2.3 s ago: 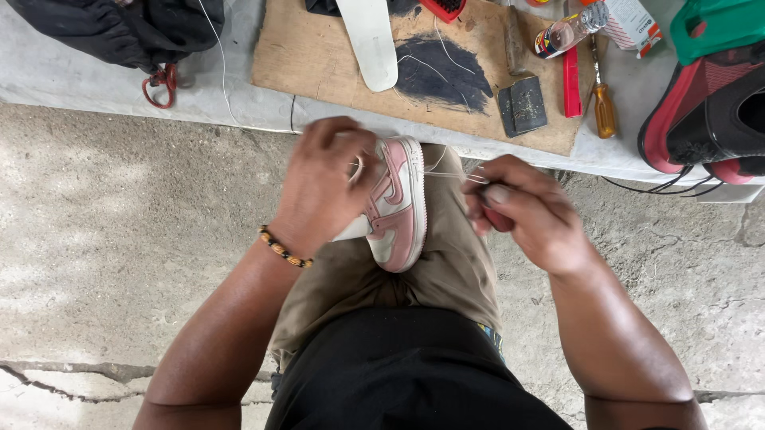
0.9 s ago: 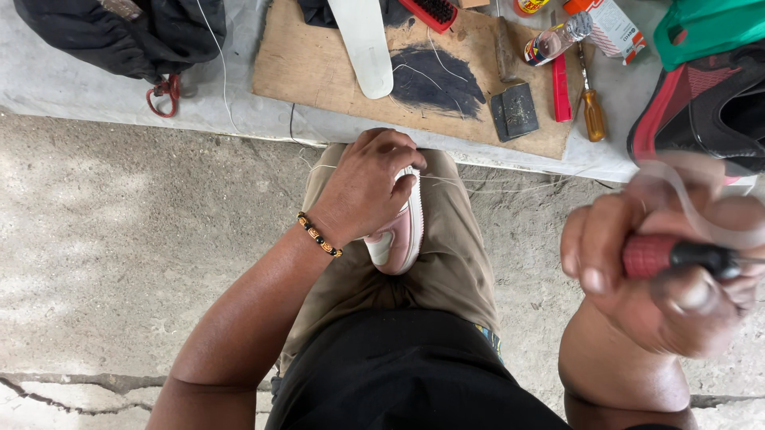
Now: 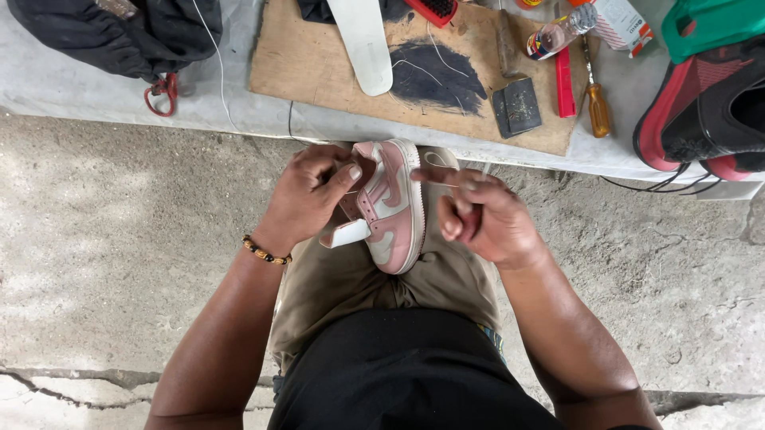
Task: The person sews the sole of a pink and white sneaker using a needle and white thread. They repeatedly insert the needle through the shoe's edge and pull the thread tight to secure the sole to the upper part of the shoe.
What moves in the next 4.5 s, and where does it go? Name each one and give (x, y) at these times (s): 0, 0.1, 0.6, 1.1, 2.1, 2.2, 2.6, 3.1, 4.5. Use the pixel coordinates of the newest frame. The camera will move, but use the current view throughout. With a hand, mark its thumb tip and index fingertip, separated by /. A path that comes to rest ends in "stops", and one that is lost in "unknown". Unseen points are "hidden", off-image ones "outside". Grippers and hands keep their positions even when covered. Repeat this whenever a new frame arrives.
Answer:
red-handled stitching awl: (470, 215) (475, 213) (434, 192) (437, 188) (438, 200) (437, 200) (432, 198) (420, 193) (419, 189)
white sewing thread: (440, 182) (433, 187) (424, 182) (417, 181) (437, 164) stops
left hand: (361, 167)/(354, 181) (360, 171)/(350, 183) (354, 184)/(348, 181) (332, 174)/(316, 189) (393, 197)/(390, 191) (394, 199)/(392, 192) (392, 200)/(394, 189) (394, 201)/(398, 190) (348, 169)/(361, 163)
right hand: (452, 187)/(437, 190) (466, 190)/(460, 207) (405, 192)/(432, 189) (410, 193)/(431, 192) (431, 201)/(419, 181) (434, 201)/(419, 181) (434, 198)/(421, 190) (423, 200)/(424, 192) (417, 197)/(428, 189)

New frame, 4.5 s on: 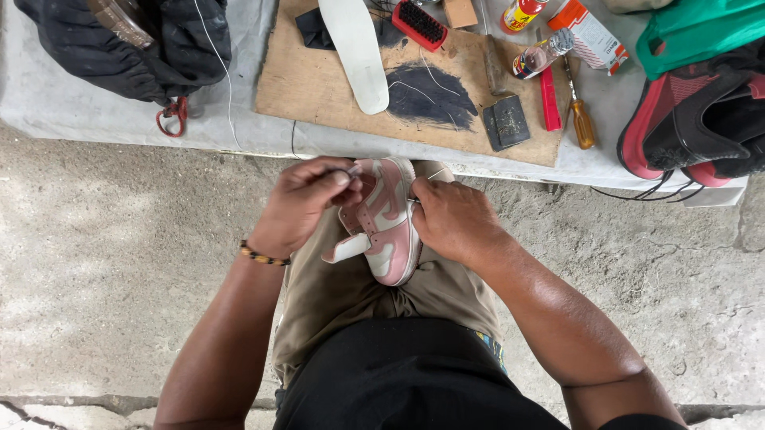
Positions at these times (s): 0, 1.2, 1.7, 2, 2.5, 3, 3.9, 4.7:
pink and white sneaker: (385, 220) (389, 223) (389, 223) (385, 223) (385, 222) (385, 222) (396, 236) (384, 240)
red-handled stitching awl: (415, 201) (436, 205) (436, 209) (465, 223) (430, 197) (432, 199) (496, 223) (451, 212)
white sewing thread: (433, 176) (429, 180) (429, 181) (429, 195) (416, 190) (415, 194) (454, 210) (466, 198)
left hand: (346, 181)/(359, 176) (373, 217)/(385, 215) (377, 205)/(384, 190) (371, 201)/(378, 187) (299, 179)/(301, 168) (312, 182)/(314, 173) (424, 204)/(425, 192) (451, 185)/(451, 183)
right hand: (413, 208)/(423, 201) (413, 212)/(442, 204) (417, 217)/(422, 208) (458, 199)/(443, 202) (427, 201)/(423, 187) (429, 200)/(421, 190) (483, 237)/(466, 223) (423, 216)/(424, 209)

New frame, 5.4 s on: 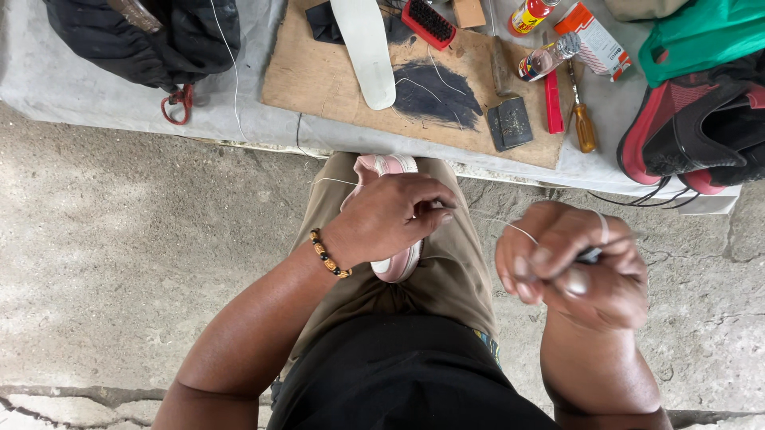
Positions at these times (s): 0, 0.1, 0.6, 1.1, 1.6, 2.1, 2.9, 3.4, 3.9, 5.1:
pink and white sneaker: (392, 227) (392, 227) (392, 227) (390, 218) (389, 219) (389, 218) (386, 219) (391, 222) (384, 234) (389, 250)
red-handled stitching awl: (583, 254) (603, 267) (545, 208) (448, 205) (456, 206) (437, 206) (446, 208) (456, 226) (458, 249) (437, 238)
white sewing thread: (502, 222) (534, 229) (472, 190) (447, 188) (455, 195) (430, 188) (421, 197) (434, 186) (447, 206) (437, 203)
left hand: (446, 214)/(455, 201) (453, 205)/(455, 203) (410, 166)/(420, 148) (381, 177)/(371, 205) (366, 177)/(349, 194) (359, 192)/(358, 191) (332, 176)/(318, 174) (405, 213)/(397, 202) (387, 231)/(385, 211) (393, 240)/(389, 228)
right hand: (558, 279)/(537, 269) (578, 291)/(561, 275) (511, 188)/(545, 131) (428, 205)/(433, 202) (436, 202)/(433, 187) (407, 204)/(435, 207) (414, 210)/(424, 199) (438, 233)/(446, 200) (451, 250)/(451, 230) (434, 240)/(424, 223)

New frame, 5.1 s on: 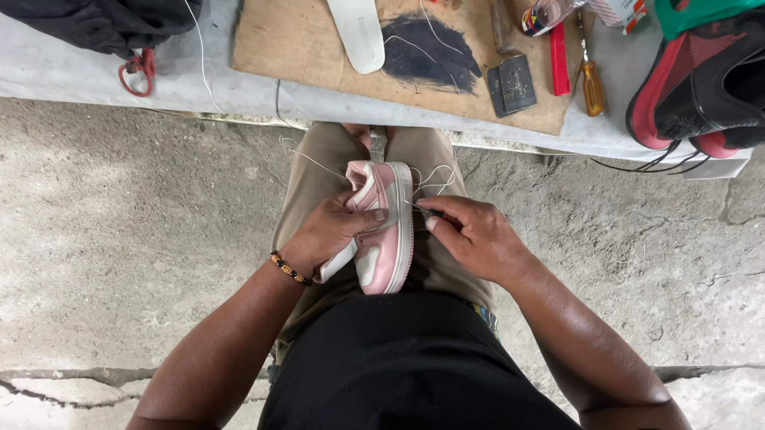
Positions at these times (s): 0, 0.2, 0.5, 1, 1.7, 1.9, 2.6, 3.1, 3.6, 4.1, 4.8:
red-handled stitching awl: (433, 214) (430, 216) (427, 219) (425, 219) (412, 212) (406, 211) (419, 207) stops
left hand: (386, 217)/(381, 204) (392, 221)/(386, 207) (394, 220)/(386, 212) (395, 220)/(386, 215) (395, 222)/(385, 219) (395, 221)/(386, 219) (356, 206)/(369, 196) (356, 213)/(368, 194) (331, 164)/(338, 164) (377, 211)/(391, 202) (379, 222)/(389, 207)
right hand: (429, 216)/(419, 198) (424, 220)/(413, 200) (421, 222)/(409, 202) (423, 220)/(412, 208) (419, 220)/(417, 218) (412, 221)/(410, 212) (416, 216)/(416, 207) stops

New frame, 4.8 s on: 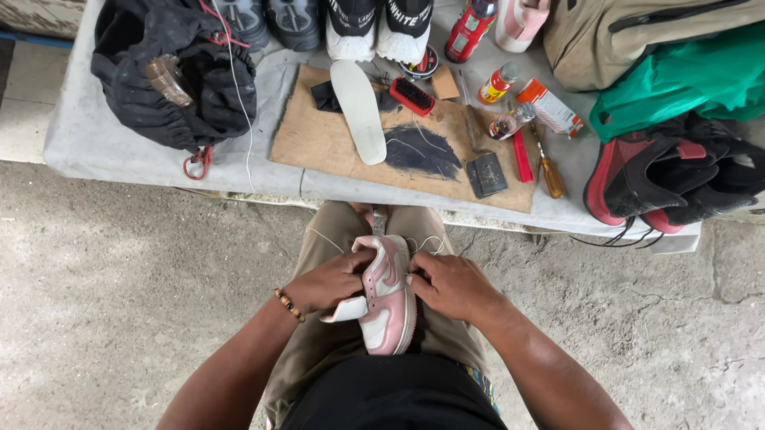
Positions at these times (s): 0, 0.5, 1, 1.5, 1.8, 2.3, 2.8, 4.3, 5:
red-handled stitching awl: (420, 274) (441, 265) (456, 292) (429, 282) (427, 284) (436, 271) (432, 273) (471, 289) (492, 260)
white sewing thread: (426, 244) (426, 248) (426, 260) (424, 250) (426, 252) (426, 256) (424, 264) (457, 268) (462, 244)
left hand: (380, 283)/(389, 270) (381, 264)/(387, 259) (378, 268)/(383, 255) (351, 249)/(344, 239) (392, 272)/(374, 252) (394, 285)/(376, 275) (395, 282)/(382, 276) (427, 254)/(427, 253) (425, 259)/(428, 252)
right hand: (410, 276)/(414, 269) (410, 274)/(444, 269) (442, 271)/(430, 275) (417, 277)/(413, 278) (415, 279)/(412, 276) (428, 275)/(426, 262) (426, 276)/(420, 264) (464, 283)/(449, 273) (467, 255)/(458, 252)

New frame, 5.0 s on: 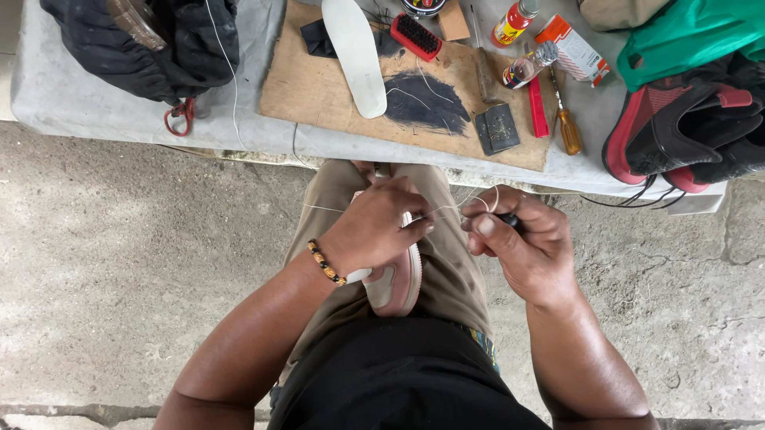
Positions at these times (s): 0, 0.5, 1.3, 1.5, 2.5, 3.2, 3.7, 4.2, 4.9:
red-handled stitching awl: (502, 221) (465, 231) (440, 239) (439, 239) (471, 237) (436, 246) (448, 254) (430, 249) (425, 246)
white sewing thread: (469, 203) (430, 196) (429, 212) (430, 212) (433, 210) (430, 219) stops
left hand: (428, 220)/(431, 212) (382, 186)/(391, 166) (368, 232)/(362, 223) (360, 219)/(343, 219) (369, 201)/(358, 197) (393, 245)/(390, 231) stops
right hand: (474, 215)/(464, 212) (452, 208)/(441, 209) (406, 241)/(436, 243) (407, 241)/(436, 243) (443, 245)/(452, 207) (432, 251)/(419, 233) (443, 259)/(435, 241) (421, 254)/(411, 235) (426, 248)/(413, 241)

